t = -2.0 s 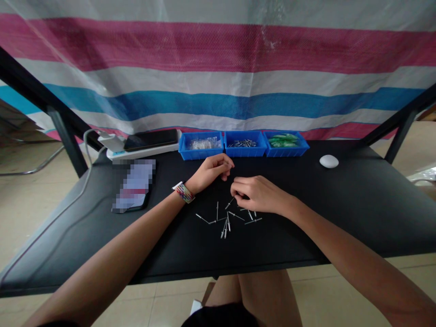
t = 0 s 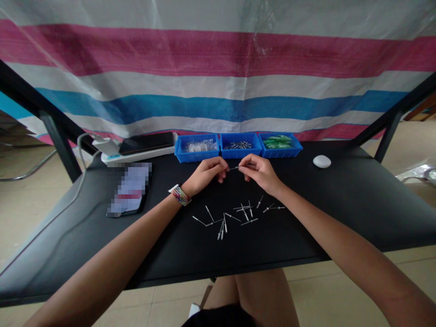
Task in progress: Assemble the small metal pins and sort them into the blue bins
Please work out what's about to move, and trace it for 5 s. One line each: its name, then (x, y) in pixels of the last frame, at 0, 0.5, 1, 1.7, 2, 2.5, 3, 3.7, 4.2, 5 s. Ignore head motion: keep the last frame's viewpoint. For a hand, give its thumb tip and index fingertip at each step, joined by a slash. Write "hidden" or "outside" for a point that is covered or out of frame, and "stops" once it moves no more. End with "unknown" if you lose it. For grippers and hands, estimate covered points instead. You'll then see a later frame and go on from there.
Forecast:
small metal pin: (242, 208) (242, 208) (242, 208) (242, 208) (242, 208) (242, 208) (239, 209) (234, 209) (234, 175) (236, 170)
right hand: (238, 169)/(241, 167) (238, 169)/(241, 169) (237, 170)/(240, 173) (237, 170)/(241, 170) (243, 164)/(246, 164) (252, 158)/(249, 158) (239, 210)/(238, 209) (241, 205)/(236, 208) (239, 179)/(241, 178) (239, 169)/(242, 175)

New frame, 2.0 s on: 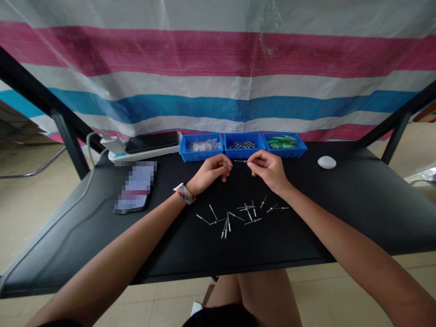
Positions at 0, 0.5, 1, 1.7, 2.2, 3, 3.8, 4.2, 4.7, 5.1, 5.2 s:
small metal pin: (245, 207) (245, 207) (242, 208) (238, 209) (239, 174) (240, 169) (240, 167) (242, 165) hidden hidden hidden
small metal pin: hidden hidden hidden hidden (243, 196) (243, 196) (243, 196) (243, 196) (243, 196) (241, 192) (239, 186)
left hand: (233, 170)/(231, 168) (233, 169)/(233, 169) (233, 170)/(233, 171) (234, 171)/(233, 172) (234, 170)/(233, 177) (237, 173)/(232, 171) (235, 172)/(232, 173) (237, 174)/(232, 173) stops
right hand: (247, 163)/(251, 164) (257, 158)/(253, 157) (242, 209)/(242, 208) (244, 204)/(239, 207) (243, 178)/(245, 178) (243, 169)/(246, 174) (246, 166)/(248, 170) (247, 164)/(251, 168) (255, 155)/(255, 159) (247, 191)/(250, 192) (245, 188)/(248, 188)

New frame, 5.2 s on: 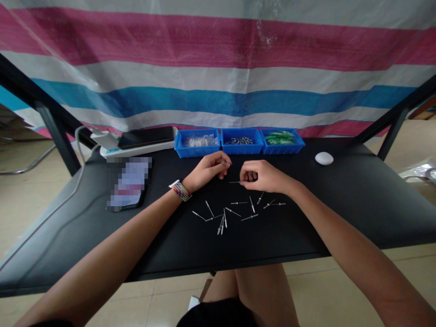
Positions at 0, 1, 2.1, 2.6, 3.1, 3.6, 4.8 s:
small metal pin: (236, 182) (237, 165) (236, 164) (237, 163) (238, 164) hidden hidden
small metal pin: (238, 203) (238, 203) (238, 203) (238, 203) (238, 203) (238, 203) (234, 180)
right hand: (242, 184)/(244, 184) (239, 165)/(243, 169) (238, 167)/(244, 165) (240, 165)/(244, 162) (240, 164)/(245, 163) (252, 159)/(243, 147) (239, 183)/(242, 181)

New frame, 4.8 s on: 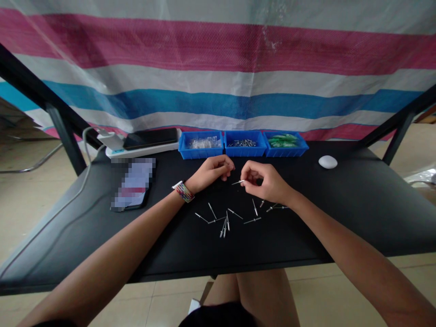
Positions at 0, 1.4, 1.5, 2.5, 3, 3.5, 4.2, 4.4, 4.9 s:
small metal pin: (238, 183) (238, 167) (239, 166) (239, 166) (239, 167) (245, 155) hidden hidden hidden
small metal pin: (255, 208) (255, 208) (255, 208) (255, 208) (255, 208) (255, 208) (255, 208) (255, 208) (243, 193)
right hand: (242, 185)/(245, 183) (244, 167)/(247, 170) (243, 167)/(246, 169) (242, 166)/(247, 167) (243, 168)/(246, 168) (250, 158)/(254, 158) (251, 184)/(246, 181) (258, 198)/(250, 200) (253, 192)/(252, 192)

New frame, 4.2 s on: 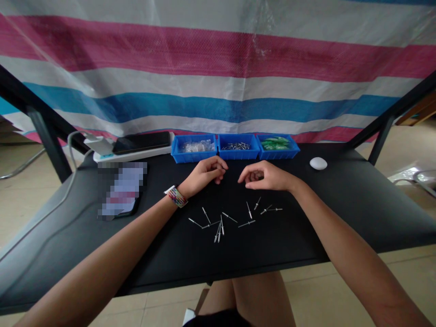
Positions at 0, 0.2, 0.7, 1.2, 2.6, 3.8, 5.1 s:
small metal pin: (249, 210) (249, 210) (237, 196) (234, 170) (233, 168) (233, 169) (244, 152)
right hand: (245, 187)/(240, 184) (253, 201)/(244, 203) (248, 195)/(246, 195) (234, 176)/(237, 175) (238, 166)/(240, 169) (238, 167)/(240, 174) (248, 153)/(254, 156)

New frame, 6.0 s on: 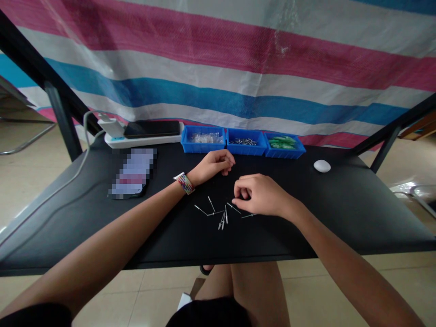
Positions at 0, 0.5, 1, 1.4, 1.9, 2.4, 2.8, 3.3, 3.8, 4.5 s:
small metal pin: (234, 208) (237, 186) (239, 166) (238, 163) (240, 158) (240, 160) (239, 159) (241, 161) stops
right hand: (235, 201)/(241, 201) (236, 175)/(240, 175) (244, 161)/(243, 160) (244, 159)/(243, 158) (249, 153)/(248, 163) (246, 156)/(246, 166) (243, 162)/(245, 163) (245, 159)/(247, 166) (242, 164)/(247, 166) (243, 163)/(246, 166)

